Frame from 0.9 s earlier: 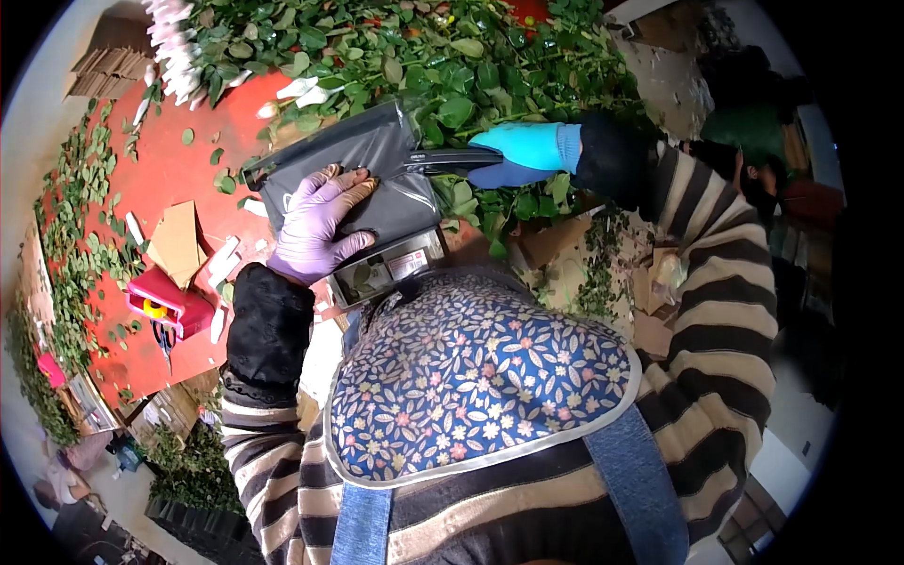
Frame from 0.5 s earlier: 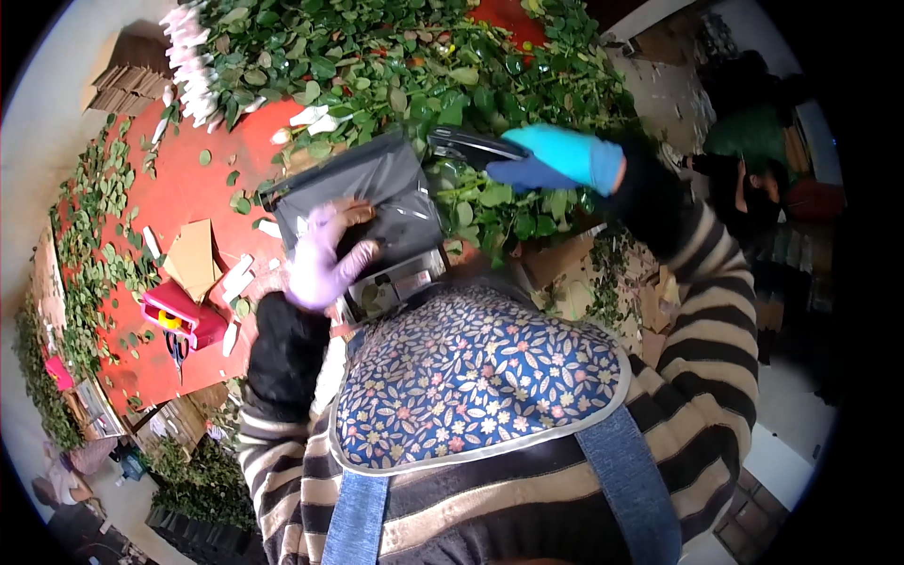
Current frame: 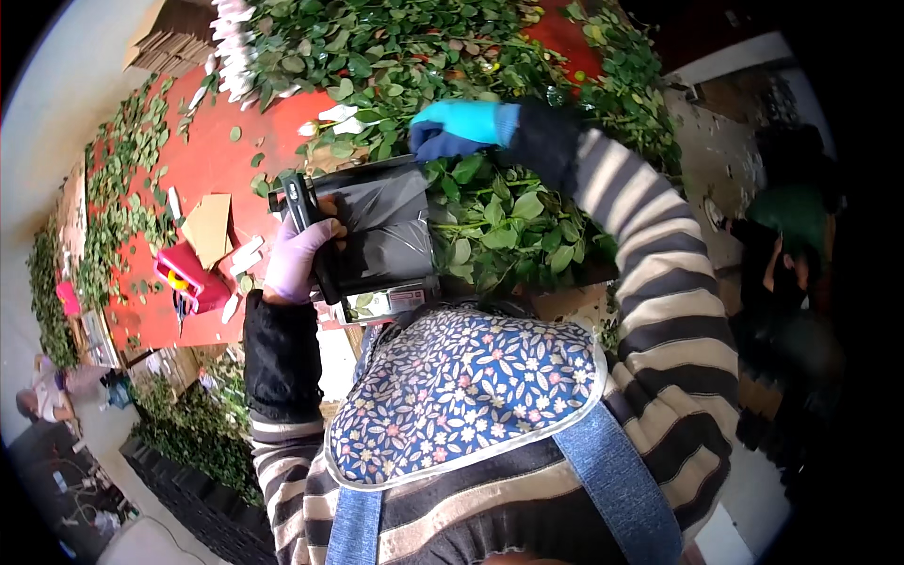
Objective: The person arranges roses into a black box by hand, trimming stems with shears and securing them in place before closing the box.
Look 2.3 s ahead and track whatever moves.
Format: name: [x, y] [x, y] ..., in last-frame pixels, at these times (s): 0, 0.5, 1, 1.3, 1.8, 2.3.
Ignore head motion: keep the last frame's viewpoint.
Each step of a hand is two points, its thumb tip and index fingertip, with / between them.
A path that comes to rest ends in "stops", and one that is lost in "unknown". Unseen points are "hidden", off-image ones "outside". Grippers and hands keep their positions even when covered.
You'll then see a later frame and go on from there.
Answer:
black stapler: [309, 233] [290, 264] [277, 274] [254, 269] stops
left hand: [336, 227]/[334, 203] [312, 265]/[312, 227] [288, 249]/[261, 255] [188, 281]/[197, 286] [280, 382]/[290, 373] [305, 358]/[312, 355]
right hand: [423, 158]/[414, 147] [450, 191]/[419, 166] [520, 194]/[489, 152] [387, 323]/[354, 295] [267, 342]/[269, 335] [224, 286]/[236, 268]

